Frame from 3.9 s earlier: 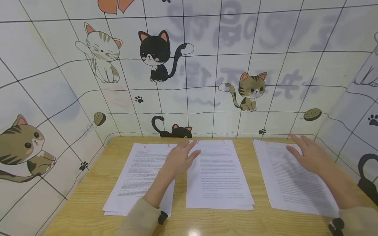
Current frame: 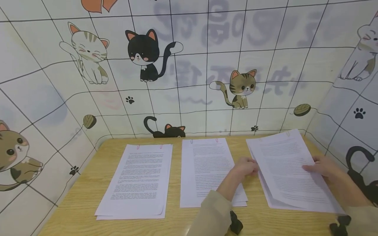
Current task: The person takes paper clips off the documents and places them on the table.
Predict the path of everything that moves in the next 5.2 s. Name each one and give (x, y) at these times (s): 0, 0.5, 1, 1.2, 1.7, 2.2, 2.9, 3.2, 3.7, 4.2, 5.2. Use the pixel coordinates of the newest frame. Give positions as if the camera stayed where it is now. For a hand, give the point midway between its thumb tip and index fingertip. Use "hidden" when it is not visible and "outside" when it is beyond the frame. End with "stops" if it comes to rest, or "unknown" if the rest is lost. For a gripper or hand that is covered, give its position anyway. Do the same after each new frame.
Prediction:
stack of printed white documents: (288, 169) (286, 166) (281, 163) (279, 162) (275, 159) (267, 153) (251, 149) (241, 150) (227, 153) (215, 159) (204, 167)
yellow paper clip: (288, 135) (291, 125) (283, 120) (280, 118) (274, 115) (268, 108) (259, 104) (252, 103) (243, 105) (234, 111) (235, 125)
yellow paper clip: (260, 140) (259, 130) (254, 126) (252, 124) (246, 121) (239, 113) (228, 107) (220, 104) (210, 104) (199, 110) (196, 119)
left hand: (261, 166) (260, 163) (259, 159) (258, 157) (252, 153) (242, 146) (225, 139) (215, 139) (202, 142) (191, 149) (180, 155)

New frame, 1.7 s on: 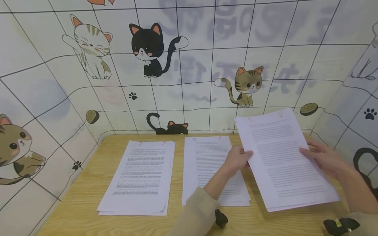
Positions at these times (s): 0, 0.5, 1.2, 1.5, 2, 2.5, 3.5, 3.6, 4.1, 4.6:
stack of printed white documents: (280, 159) (272, 153) (255, 149) (245, 149) (231, 153) (218, 158) (208, 166) (208, 169) (204, 172) (204, 174)
yellow paper clip: (281, 114) (274, 107) (265, 102) (259, 101) (249, 104) (239, 109) (240, 123) (241, 127) (242, 136) (243, 140)
yellow paper clip: (250, 119) (244, 112) (233, 105) (225, 102) (214, 102) (204, 108) (200, 117) (201, 119) (204, 125) (206, 129)
left hand: (256, 153) (247, 145) (229, 138) (219, 138) (205, 141) (194, 147) (183, 153) (183, 154) (181, 156) (182, 157)
right hand: (299, 146) (293, 141) (280, 137) (271, 139) (258, 144) (248, 151) (247, 142) (248, 139) (249, 136) (249, 139)

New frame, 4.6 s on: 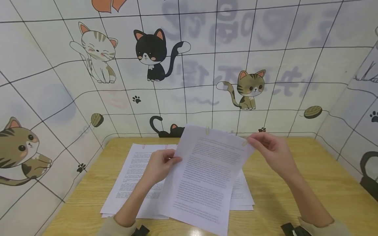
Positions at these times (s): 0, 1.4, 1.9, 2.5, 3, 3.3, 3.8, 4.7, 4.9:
stack of printed white documents: (206, 177) (204, 174) (203, 171) (203, 167) stops
yellow paper clip: (245, 142) (265, 137) (265, 145) (260, 165) (259, 176) (258, 182) (256, 189) (258, 194) (259, 195)
yellow paper clip: (208, 131) (200, 125) (197, 122) (195, 120) stops
left hand: (184, 160) (182, 157) (180, 155) stops
right hand: (251, 141) (272, 135) (270, 144) (263, 161) (261, 172) (260, 178) (259, 188) (259, 192) (259, 192)

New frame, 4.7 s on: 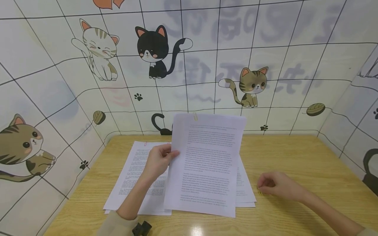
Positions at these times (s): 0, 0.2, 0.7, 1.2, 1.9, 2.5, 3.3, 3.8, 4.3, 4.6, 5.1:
stack of printed white documents: (205, 164) (205, 164) (204, 163) (204, 163) (205, 165) (204, 166) (207, 173) (205, 176) (205, 178) (205, 180) (205, 182)
yellow paper clip: (196, 117) (195, 116) (195, 116) (194, 117) (196, 118) (198, 120) (211, 129) (217, 133) (219, 136) (221, 137) (222, 137)
left hand: (182, 152) (182, 151) (181, 151) (181, 151) (182, 152) (183, 153) (188, 157) (189, 158) (190, 159) stops
right hand: (261, 190) (261, 189) (260, 178) (265, 159) (265, 140) (259, 132) (245, 130) (232, 133) (226, 137) stops

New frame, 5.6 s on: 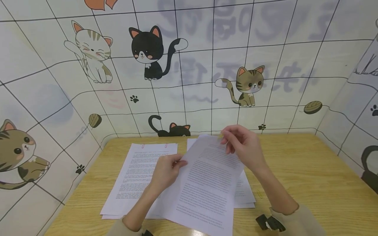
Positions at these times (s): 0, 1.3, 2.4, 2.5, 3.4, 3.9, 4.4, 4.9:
stack of printed white documents: (204, 184) (203, 174) (200, 165) (200, 164) (200, 161) stops
yellow paper clip: (221, 136) (244, 140) (261, 159) (263, 161) (261, 183) (262, 191) stops
left hand: (189, 162) (182, 157) (178, 153) (177, 153) (176, 151) stops
right hand: (226, 135) (248, 138) (263, 158) (265, 160) (262, 181) (261, 188) (261, 185) (257, 168)

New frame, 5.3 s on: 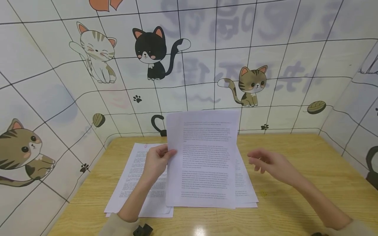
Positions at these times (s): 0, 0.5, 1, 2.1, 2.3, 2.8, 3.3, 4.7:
stack of printed white documents: (203, 158) (204, 158) (205, 156) (221, 152) (226, 150) (243, 146) (262, 148) (293, 164)
left hand: (179, 150) (180, 150) (180, 150) (191, 159) (196, 157) (213, 153) (232, 153) (266, 164)
right hand: (252, 159) (243, 152) (237, 154) (254, 150) (259, 148) (276, 142) (294, 140) (321, 148)

